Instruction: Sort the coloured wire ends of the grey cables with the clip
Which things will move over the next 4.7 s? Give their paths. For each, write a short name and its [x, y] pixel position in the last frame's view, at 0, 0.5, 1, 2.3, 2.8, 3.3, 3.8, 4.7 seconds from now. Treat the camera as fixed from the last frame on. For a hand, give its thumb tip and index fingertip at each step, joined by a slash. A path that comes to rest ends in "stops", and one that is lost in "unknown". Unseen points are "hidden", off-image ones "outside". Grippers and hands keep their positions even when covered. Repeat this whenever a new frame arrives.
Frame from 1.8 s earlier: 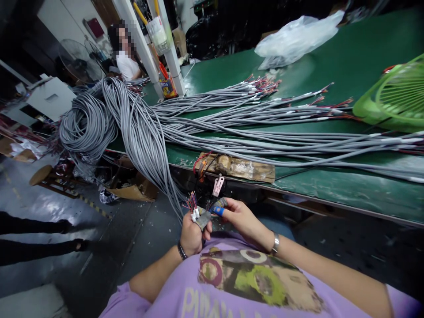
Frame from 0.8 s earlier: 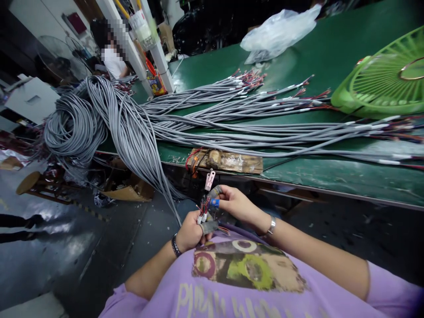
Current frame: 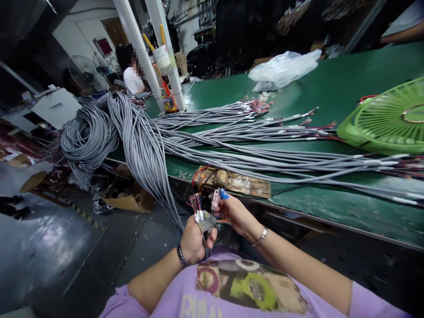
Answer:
bundle of grey cables with coloured wire ends: [199, 214] [199, 215] [200, 216] [198, 220] [198, 218] [192, 220] [197, 216] [194, 220]

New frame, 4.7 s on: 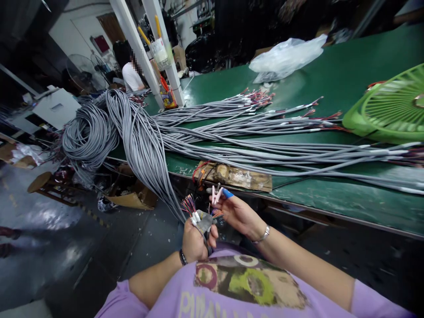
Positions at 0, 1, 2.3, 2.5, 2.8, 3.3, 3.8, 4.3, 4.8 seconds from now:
bundle of grey cables with coloured wire ends: [195, 216] [194, 217] [199, 216] [199, 215] [198, 215] [197, 223] [200, 226] stops
left hand: [210, 214]/[210, 223] [210, 213]/[211, 223] [214, 212]/[213, 219] [214, 212]/[213, 219] [212, 213]/[214, 220] [213, 221]/[214, 237] [218, 225]/[215, 235] [218, 228]/[215, 240] [220, 226]/[216, 240]
right hand: [222, 191]/[215, 194] [221, 189]/[214, 192] [220, 185]/[214, 191] [220, 185]/[213, 192] [223, 185]/[215, 193] [222, 216]/[212, 216] [216, 224]/[218, 225] [228, 206]/[223, 213] [218, 221]/[219, 224]

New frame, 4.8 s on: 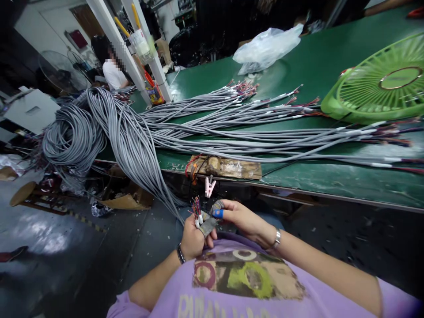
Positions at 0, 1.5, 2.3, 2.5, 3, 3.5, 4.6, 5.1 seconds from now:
bundle of grey cables with coloured wire ends: [199, 218] [193, 219] [192, 207] [192, 205] [192, 207] [194, 217] [190, 216] [197, 205]
left hand: [215, 217]/[213, 231] [209, 218]/[208, 229] [206, 205]/[208, 214] [206, 203]/[207, 210] [206, 206]/[208, 214] [209, 213]/[210, 225] [207, 213]/[209, 221] [212, 204]/[215, 208]
right hand: [213, 212]/[214, 215] [213, 212]/[208, 212] [214, 182]/[210, 192] [214, 179]/[207, 190] [215, 178]/[207, 187] [217, 211]/[215, 213] [217, 201]/[217, 209] [214, 179]/[211, 189]

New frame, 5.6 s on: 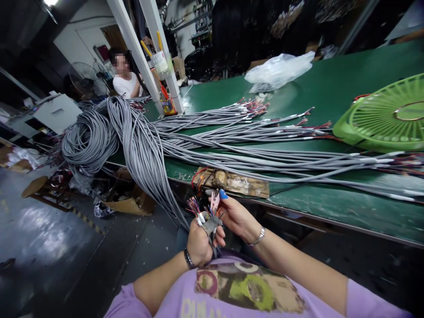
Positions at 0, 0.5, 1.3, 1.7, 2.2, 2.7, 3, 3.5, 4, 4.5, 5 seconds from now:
bundle of grey cables with coloured wire ends: [199, 217] [200, 218] [196, 222] [199, 221] [198, 228] [197, 226] [197, 225] [193, 227] [198, 219] [195, 225] [195, 219]
left hand: [215, 217]/[217, 222] [216, 218]/[216, 223] [214, 221]/[215, 227] [215, 219]/[216, 225] [216, 224]/[217, 237] [215, 223]/[215, 235] [213, 223]/[215, 230] [210, 224]/[213, 232] [214, 218]/[215, 225] [211, 221]/[213, 228] [211, 215]/[213, 222]
right hand: [219, 191]/[212, 198] [218, 190]/[213, 196] [219, 195]/[211, 200] [219, 190]/[213, 197] [217, 221]/[219, 227] [216, 222]/[219, 226] [215, 218]/[213, 222] [221, 209]/[220, 217] [218, 192]/[211, 199] [222, 191]/[211, 198] [223, 192]/[214, 204]

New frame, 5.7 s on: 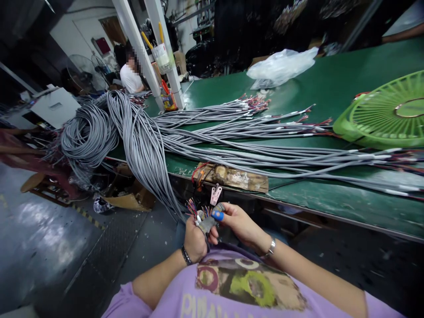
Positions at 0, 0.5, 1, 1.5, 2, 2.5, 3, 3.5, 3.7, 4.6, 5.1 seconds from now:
bundle of grey cables with coloured wire ends: [197, 219] [198, 213] [200, 213] [204, 223] [197, 222] [194, 221] [189, 216] [199, 212] [200, 214] [198, 216] [197, 217]
left hand: [211, 215]/[213, 225] [210, 209]/[214, 215] [214, 210]/[215, 215] [222, 223]/[220, 234] [214, 219]/[215, 232] [208, 215]/[210, 224] [204, 212]/[206, 219] [214, 210]/[216, 216] [216, 210]/[217, 217] [212, 210]/[212, 216] [211, 211]/[210, 216]
right hand: [214, 215]/[216, 219] [220, 186]/[214, 196] [219, 187]/[212, 194] [215, 218]/[216, 221] [217, 217]/[219, 220] [213, 216]/[217, 220] [219, 215]/[221, 221] [220, 188]/[210, 195] [219, 187]/[212, 192] [220, 186]/[211, 195] [222, 184]/[211, 193]

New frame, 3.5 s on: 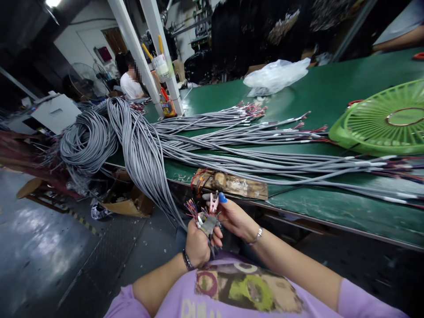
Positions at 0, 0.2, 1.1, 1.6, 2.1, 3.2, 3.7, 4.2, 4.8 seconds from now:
bundle of grey cables with coloured wire ends: [198, 220] [199, 222] [197, 224] [196, 225] hidden [199, 224] [198, 220] [194, 221] [189, 223]
right hand: [218, 196]/[209, 202] [218, 195]/[211, 199] [219, 194]/[210, 202] [221, 192]/[210, 201] [217, 196]/[213, 201] [217, 195]/[212, 198] [218, 196]/[212, 199] [219, 197]/[213, 203] [212, 225]/[216, 229]

